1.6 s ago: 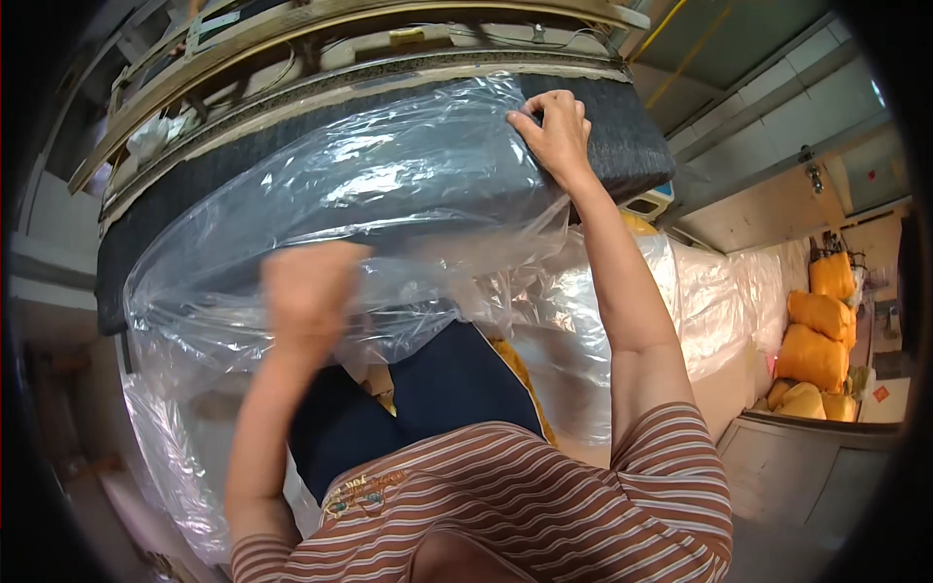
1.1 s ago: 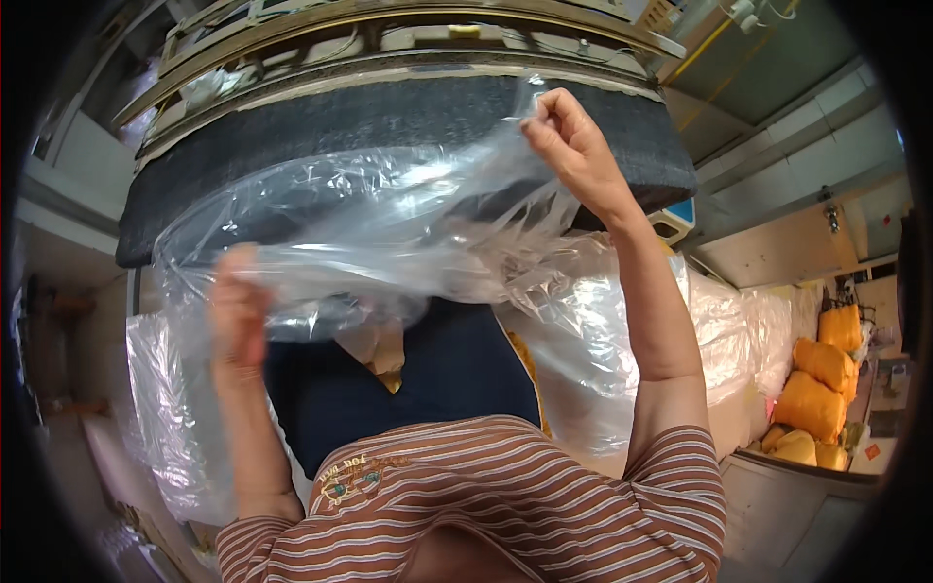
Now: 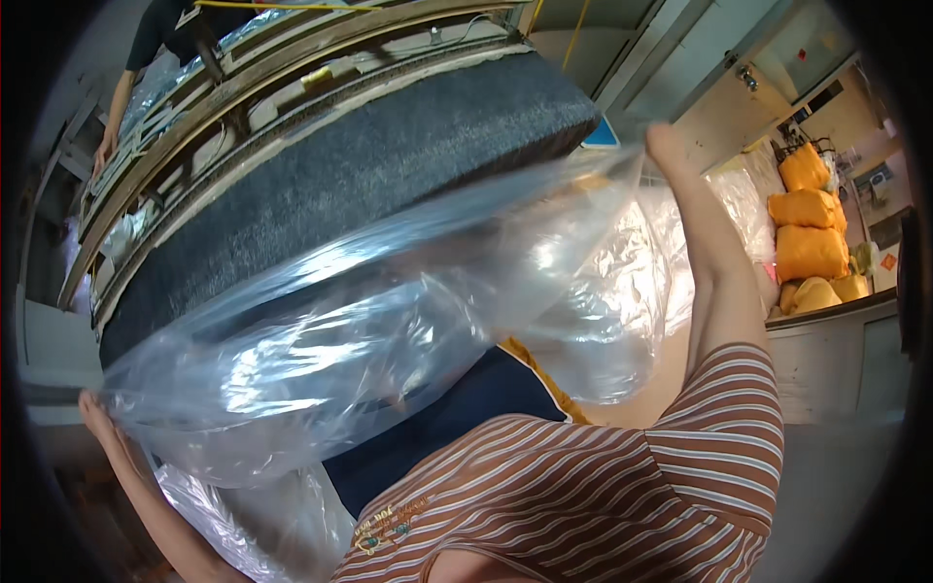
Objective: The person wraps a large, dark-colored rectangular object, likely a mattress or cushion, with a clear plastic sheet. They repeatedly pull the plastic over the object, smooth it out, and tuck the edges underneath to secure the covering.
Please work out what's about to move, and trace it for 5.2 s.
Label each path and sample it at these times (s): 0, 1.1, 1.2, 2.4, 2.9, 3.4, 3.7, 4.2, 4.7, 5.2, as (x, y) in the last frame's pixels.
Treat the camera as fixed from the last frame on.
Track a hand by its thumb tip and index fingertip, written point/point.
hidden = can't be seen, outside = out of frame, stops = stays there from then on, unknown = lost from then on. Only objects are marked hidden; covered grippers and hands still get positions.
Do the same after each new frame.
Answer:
clear plastic sheet: (357, 321) (422, 227) (425, 226) (421, 218) (227, 272) stops
clear plastic sheet: hidden hidden hidden (625, 285) (659, 256) (309, 313) (276, 446) (249, 390) (243, 376) (230, 396)
left hand: (85, 389)/(90, 384) (266, 226)/(271, 199) (266, 219)/(269, 191) (255, 186)/(253, 164) (511, 294)/(507, 280) (113, 330)/(110, 322) (170, 457)/(166, 452) (155, 350)/(144, 349) (135, 307)/(135, 304) (134, 419)/(136, 423)
right hand: (648, 134)/(649, 133) (532, 73)/(542, 60) (549, 75)/(550, 65) (675, 256)/(670, 266) (580, 248)/(602, 201) (399, 411)/(387, 420) (236, 444)/(205, 418) (248, 329)/(212, 303) (211, 319)/(169, 260) (277, 263)/(284, 264)

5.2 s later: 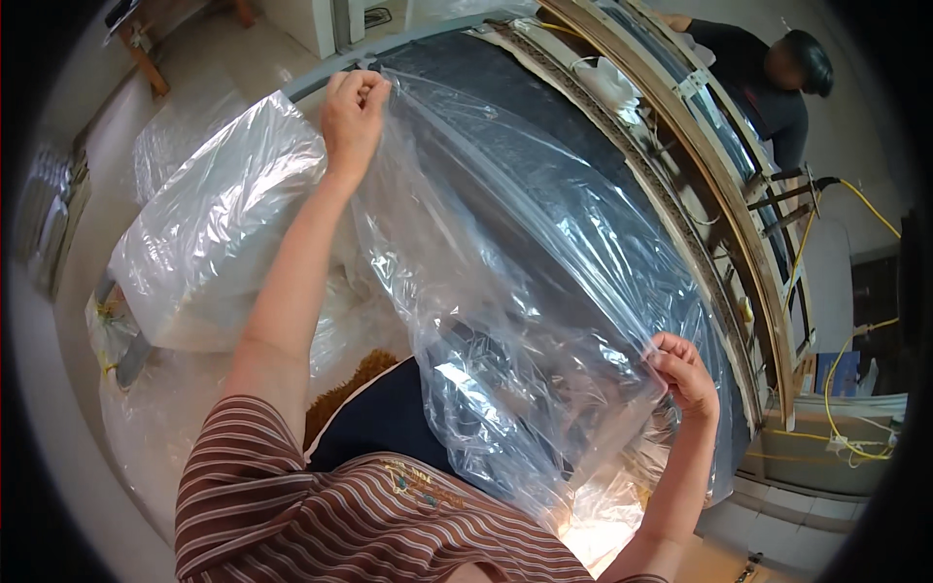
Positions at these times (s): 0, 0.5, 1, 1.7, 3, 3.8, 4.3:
clear plastic sheet: (503, 299) (487, 285) (513, 382) (589, 390) (595, 317) (587, 273) (622, 320)
left hand: (390, 85)/(381, 85) (384, 63)/(385, 63) (397, 20)/(392, 22) outside (493, 36)/(486, 30) (486, 22)/(484, 23) (477, 21)/(472, 20)
right hand: (653, 354)/(648, 355) (655, 344)/(654, 348) (608, 520)/(610, 519) (695, 466)/(711, 455) (753, 421)/(754, 421) (763, 414)/(760, 418) (758, 423)/(762, 423)

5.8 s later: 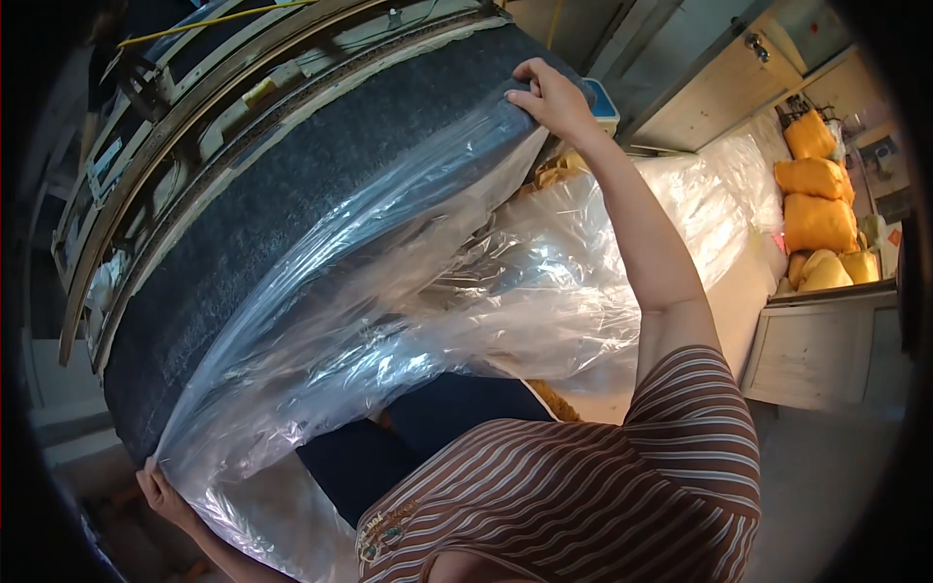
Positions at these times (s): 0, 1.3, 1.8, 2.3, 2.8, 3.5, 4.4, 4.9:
clear plastic sheet: (379, 299) (280, 281) (253, 317) (229, 347) (261, 317) (208, 431) (244, 382) (233, 393)
left hand: (153, 463)/(152, 455) (102, 332)/(108, 341) (107, 368)/(108, 362) (190, 233)/(179, 225) (235, 458)/(224, 463) (229, 519)/(219, 506) (229, 436)/(207, 419) (246, 436)/(233, 430)
right hand: (515, 95)/(523, 87) (452, 12)/(466, 18) (443, 52)/(455, 50) (287, 271)/(245, 249) (321, 163)/(305, 130) (244, 400)/(243, 391) (279, 427)/(272, 417) (261, 426)/(260, 416)

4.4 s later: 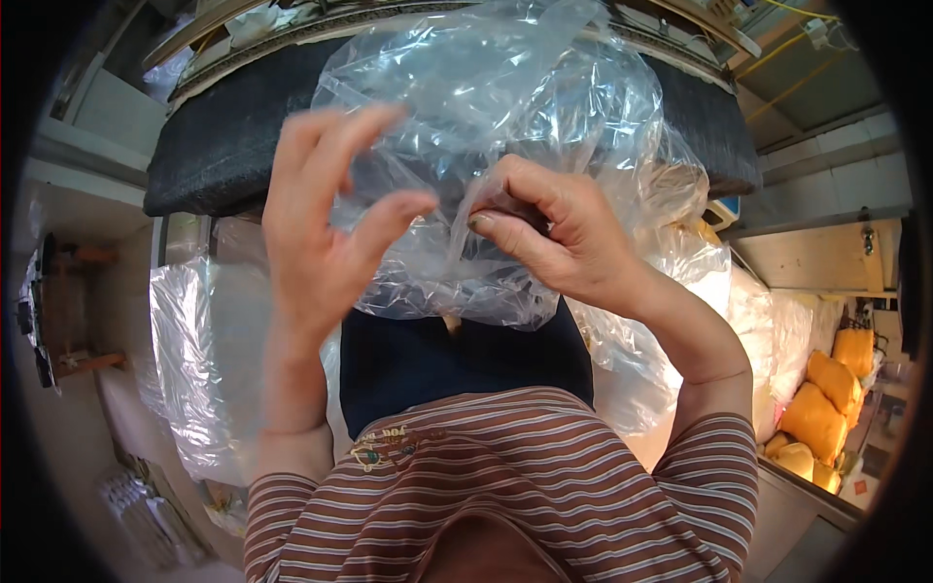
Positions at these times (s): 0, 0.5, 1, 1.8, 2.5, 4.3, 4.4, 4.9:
clear plastic sheet: (488, 160) (473, 159) (391, 205) (416, 265) (584, 161) (413, 220) (485, 232) (563, 191)
left hand: (435, 193)/(411, 161) (441, 212)/(432, 196) (340, 242)/(322, 231) (87, 183)/(88, 175) (158, 156)/(153, 157) (150, 143)/(149, 146) (168, 122)/(172, 121) (186, 114)/(182, 114)
right hand: (484, 228)/(482, 214) (463, 215)/(467, 206) (412, 208)/(425, 166) (693, 350)/(697, 343) (775, 122)/(777, 105) (751, 217)/(735, 190) (678, 277)/(668, 266) unknown

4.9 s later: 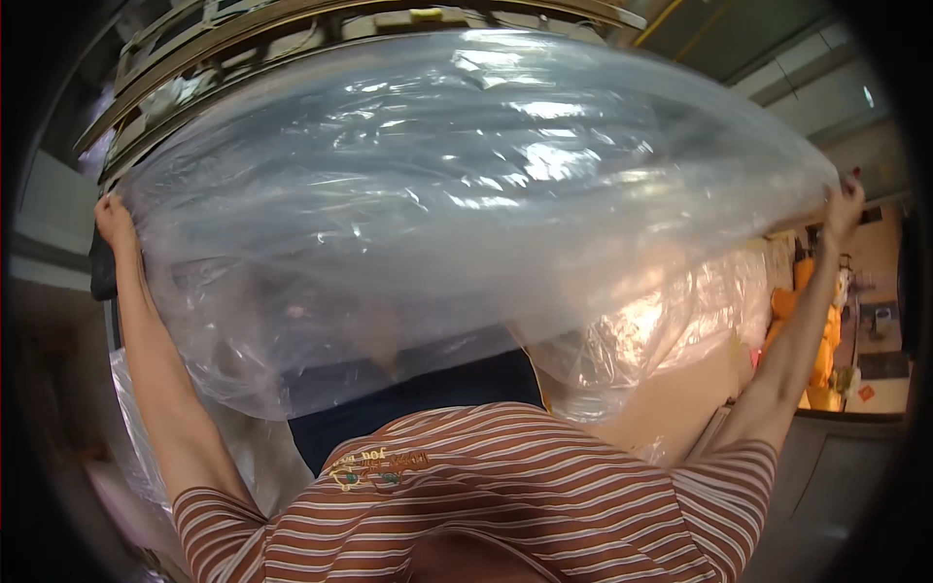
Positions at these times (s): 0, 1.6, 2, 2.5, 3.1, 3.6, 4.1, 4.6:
clear plastic sheet: (445, 211) (351, 193) (318, 198) (323, 188) (335, 176) (440, 209) (454, 246) (521, 266)
left hand: (112, 195)/(108, 195) (49, 290)/(53, 280) (104, 185)/(106, 186) (109, 166)/(106, 173) (88, 185)/(93, 183) (229, 85)/(225, 71) (375, 161)/(370, 162) (73, 290)/(68, 296)
right hand: (837, 179)/(846, 176) (612, 40)/(609, 35) (604, 63)/(605, 63) (609, 58)/(618, 62) (612, 77)/(617, 72) (558, 122)/(568, 128) (601, 241)/(606, 239) (725, 219)/(724, 219)

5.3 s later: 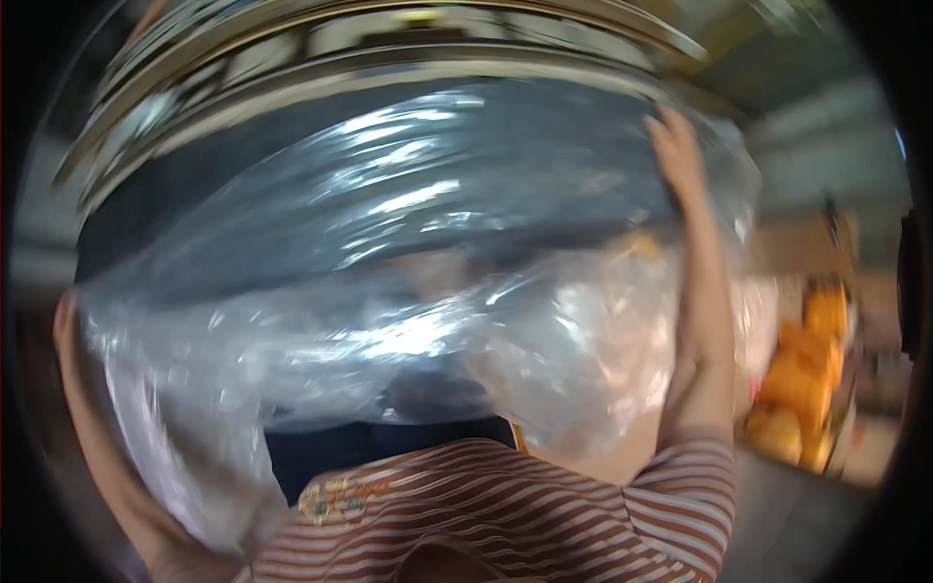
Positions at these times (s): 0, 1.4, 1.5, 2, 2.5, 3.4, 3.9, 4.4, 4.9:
clear plastic sheet: (408, 262) (254, 301) (267, 298) (324, 258) (405, 398) (384, 290) (373, 300) (330, 254) (354, 235)
left hand: (76, 298)/(83, 289) (97, 207)/(96, 205) (105, 203)/(105, 200) (97, 209)/(96, 212) (130, 217)/(129, 213) (89, 276)/(87, 264) (71, 353)/(70, 343) (30, 313)/(35, 300) (84, 199)/(86, 198)
right hand: (654, 124)/(665, 107) (468, 278)/(422, 247) (636, 282)/(621, 237) (463, 323)/(471, 290) (865, 373)/(864, 359) (629, 144)/(640, 140) (592, 112)/(609, 104) (655, 39)/(651, 44) (622, 69)/(624, 71)

